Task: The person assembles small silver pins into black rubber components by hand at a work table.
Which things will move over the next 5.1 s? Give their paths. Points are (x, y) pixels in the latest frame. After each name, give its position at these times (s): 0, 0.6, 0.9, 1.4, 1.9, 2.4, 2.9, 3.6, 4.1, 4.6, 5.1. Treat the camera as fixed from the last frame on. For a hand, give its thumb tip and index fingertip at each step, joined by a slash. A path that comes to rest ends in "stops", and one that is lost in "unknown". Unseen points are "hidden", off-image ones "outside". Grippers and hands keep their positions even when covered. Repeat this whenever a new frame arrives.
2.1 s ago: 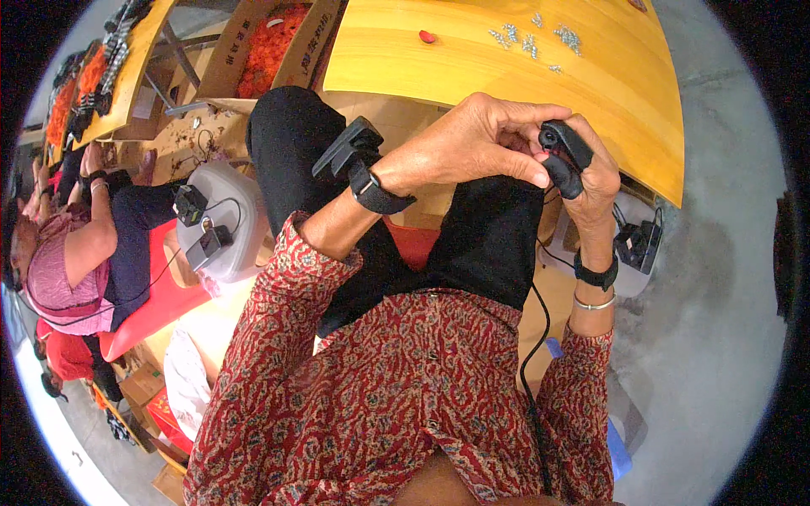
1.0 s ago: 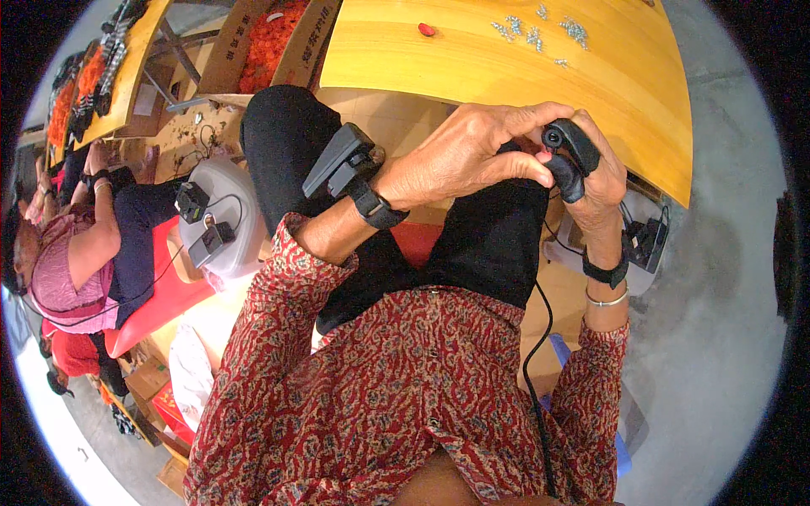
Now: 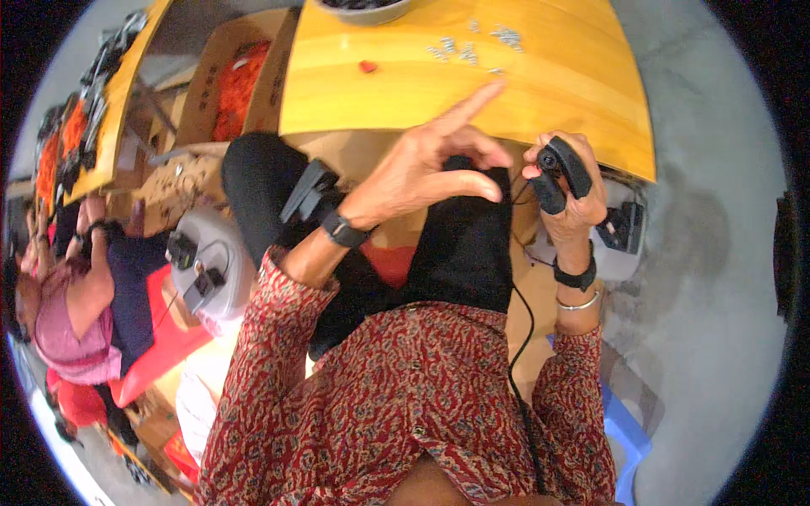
black rubber wheel assembly: (548, 161) (674, 175) hidden hidden hidden hidden hidden hidden hidden hidden hidden
small black ring piece: hidden hidden hidden hidden hidden hidden hidden hidden hidden outside (450, 17)
left hand: (495, 192)/(493, 89) (442, 89)/(454, 76) (443, 102)/(457, 90) (434, 84)/(452, 76) (378, 54)/(387, 39) (373, 51)/(378, 36) (363, 46)/(353, 31) (376, 49)/(367, 30) (377, 48)/(371, 30) (376, 47)/(374, 33) (376, 46)/(382, 33)
right hand: (522, 166)/(543, 142) (680, 185)/(683, 176) (673, 154)/(675, 145) outside outside outside (448, 1)/outside outside outside outside (459, 13)/(456, 5)

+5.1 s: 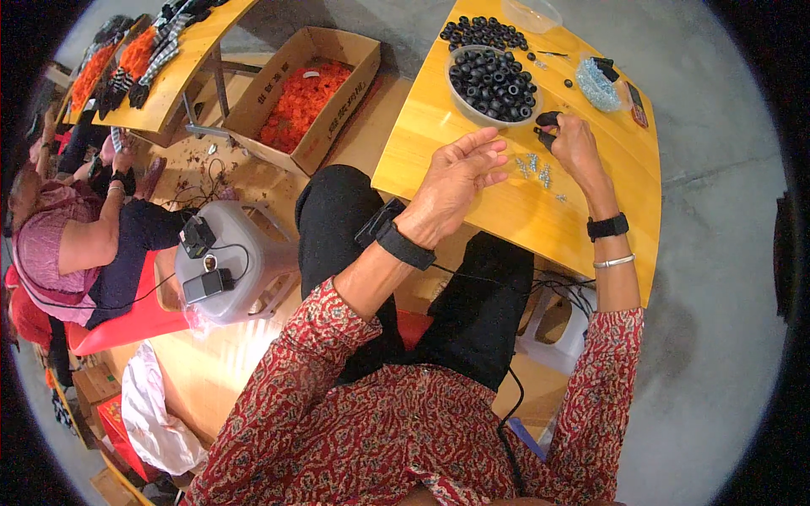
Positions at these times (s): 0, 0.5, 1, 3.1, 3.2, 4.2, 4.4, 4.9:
small silver pin: hidden hidden hidden hidden hidden (582, 203) (582, 206) (569, 216)
left hand: (495, 151)/(497, 135) (496, 155)/(501, 140) (502, 161)/(510, 148) (523, 213)/(534, 205) (523, 212)/(534, 204) (521, 208)/(532, 200) (523, 210)/(533, 203) (525, 206)/(538, 199)
right hand: (548, 132)/(548, 122) (533, 111)/(543, 109) (547, 109)/(546, 102) (578, 175)/(579, 165) (578, 176)/(578, 166) (594, 209)/(597, 198) (588, 208)/(590, 199) (576, 227)/(580, 216)

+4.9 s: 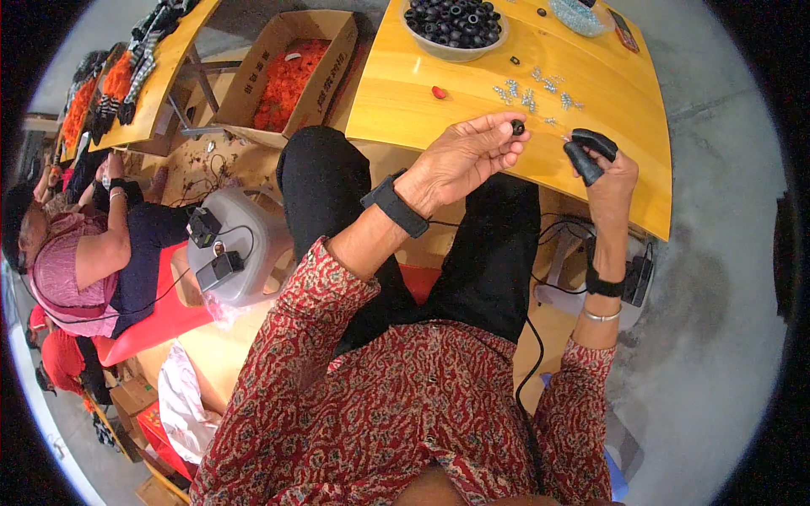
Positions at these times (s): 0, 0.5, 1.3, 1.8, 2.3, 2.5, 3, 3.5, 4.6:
round black rubber component: (518, 126) (532, 144) (538, 169) (518, 138) (511, 125) (510, 125) (521, 137) (531, 148) (533, 154)
small black ring piece: (515, 59) (515, 59) (515, 59) (515, 59) (517, 63) (524, 58) (555, 124) (547, 153) (543, 160)
small silver pin: (563, 138) (539, 151) (528, 144) (520, 139) (511, 126) (511, 127) hidden hidden hidden
left hand: (507, 128)/(522, 121) (519, 145)/(532, 131) (528, 167)/(545, 163) (506, 132)/(527, 129) (499, 119)/(523, 122) (499, 117)/(520, 119) (515, 139)/(530, 141) (522, 147)/(537, 141) (520, 150)/(534, 148)
right hand: (572, 149)/(575, 136) (546, 161)/(554, 136) (548, 176)/(548, 154) (541, 69)/(542, 59) (525, 57)/(529, 55) (534, 54)/(532, 52) (590, 133)/(556, 117) (558, 162)/(555, 149) (544, 171)/(551, 156)

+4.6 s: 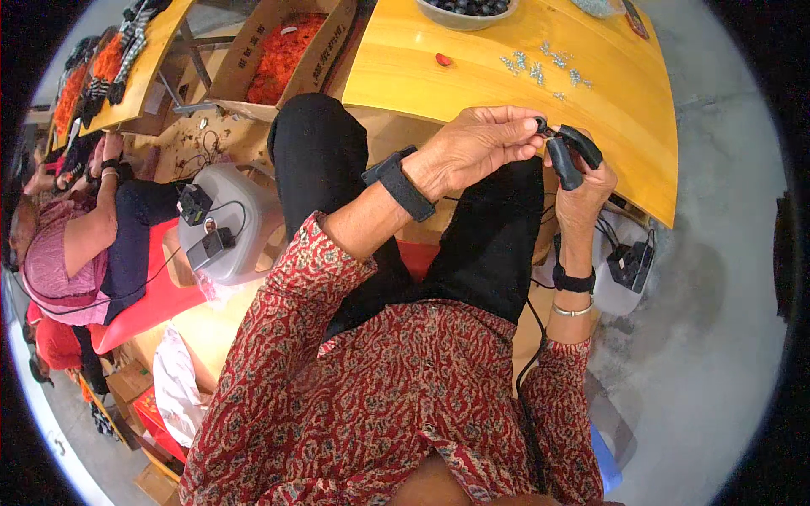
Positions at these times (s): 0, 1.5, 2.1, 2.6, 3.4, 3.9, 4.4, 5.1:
round black rubber component: (540, 125) (542, 132) (545, 132) (538, 132) (543, 153) (540, 155) (544, 156) (568, 164)
left hand: (527, 120)/(542, 119) (536, 130)/(546, 127) (539, 136)/(549, 129) (538, 135)/(544, 129) (542, 161)/(553, 155) (537, 163)/(541, 133) (542, 164)/(552, 132) (555, 211)/(579, 141)
right hand: (551, 145)/(558, 130) (554, 151)/(561, 144) (552, 154)/(560, 145) (541, 153)/(551, 145) (525, 169)/(545, 132) (523, 171)/(541, 136) (526, 175)/(534, 157) (544, 171)/(562, 160)

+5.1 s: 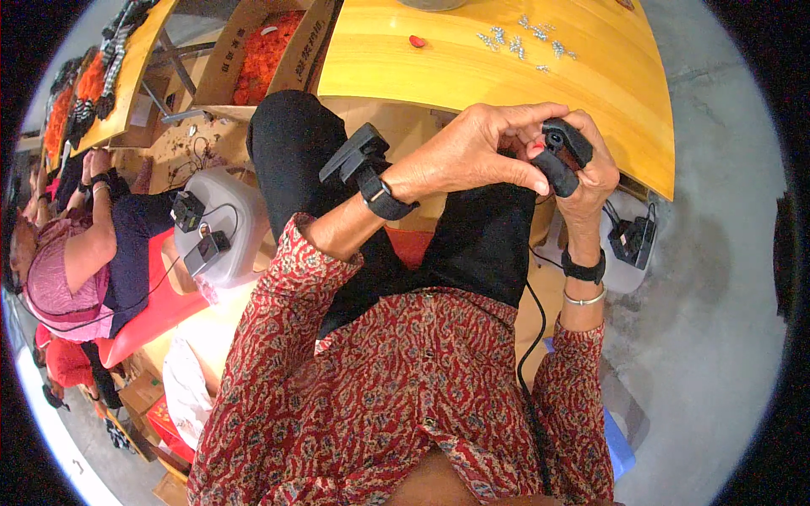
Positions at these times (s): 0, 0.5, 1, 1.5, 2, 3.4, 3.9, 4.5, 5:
round black rubber component: (554, 139) (558, 153) (565, 177) (578, 200) (695, 207) hidden hidden hidden hidden
round black rubber component: hidden hidden hidden hidden hidden hidden outside (515, 72) (498, 87)
left hand: (544, 190)/(565, 114) (544, 188)/(568, 126) (534, 216)/(580, 131) (529, 181)/(558, 124) (509, 124)/(524, 114) (507, 98)/(522, 92) (496, 87)/(512, 80) (495, 82)/(511, 58) (490, 89)/(506, 79)
right hand: (530, 149)/(548, 135) (532, 152)/(552, 138) (542, 177)/(559, 156) (550, 198)/(573, 177) (688, 205)/(697, 199) outside outside (533, 67)/(525, 49) (552, 81)/(557, 68)

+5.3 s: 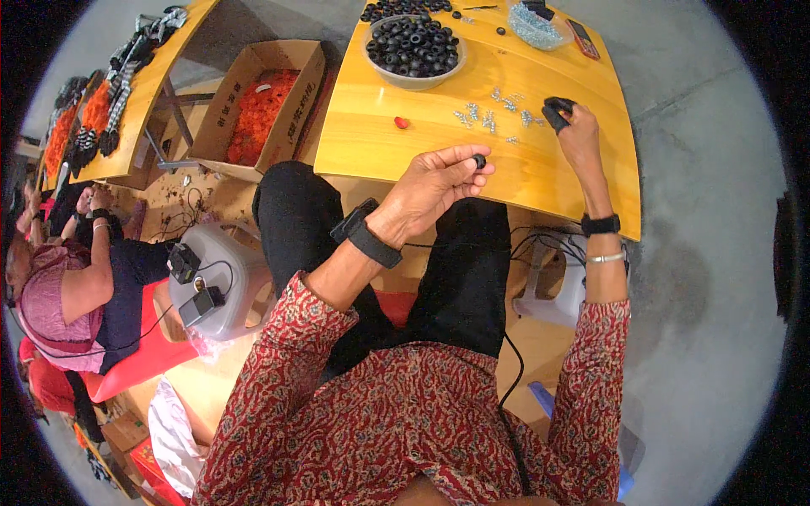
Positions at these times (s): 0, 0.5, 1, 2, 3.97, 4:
round black rubber component: (478, 161) (474, 156) (475, 152) (496, 192) (475, 161) (475, 161)
small silver pin: hidden hidden (525, 139) (499, 193) hidden hidden
left hand: (471, 162)/(485, 152) (467, 158)/(482, 148) (468, 153)/(482, 147) (487, 187)/(501, 182) (463, 154)/(480, 153) (463, 154)/(480, 153)
right hand: (550, 110)/(553, 102) (527, 96)/(528, 91) (539, 144)/(541, 134) (506, 194)/(511, 168) (445, 54)/(444, 41) (445, 53)/(444, 40)

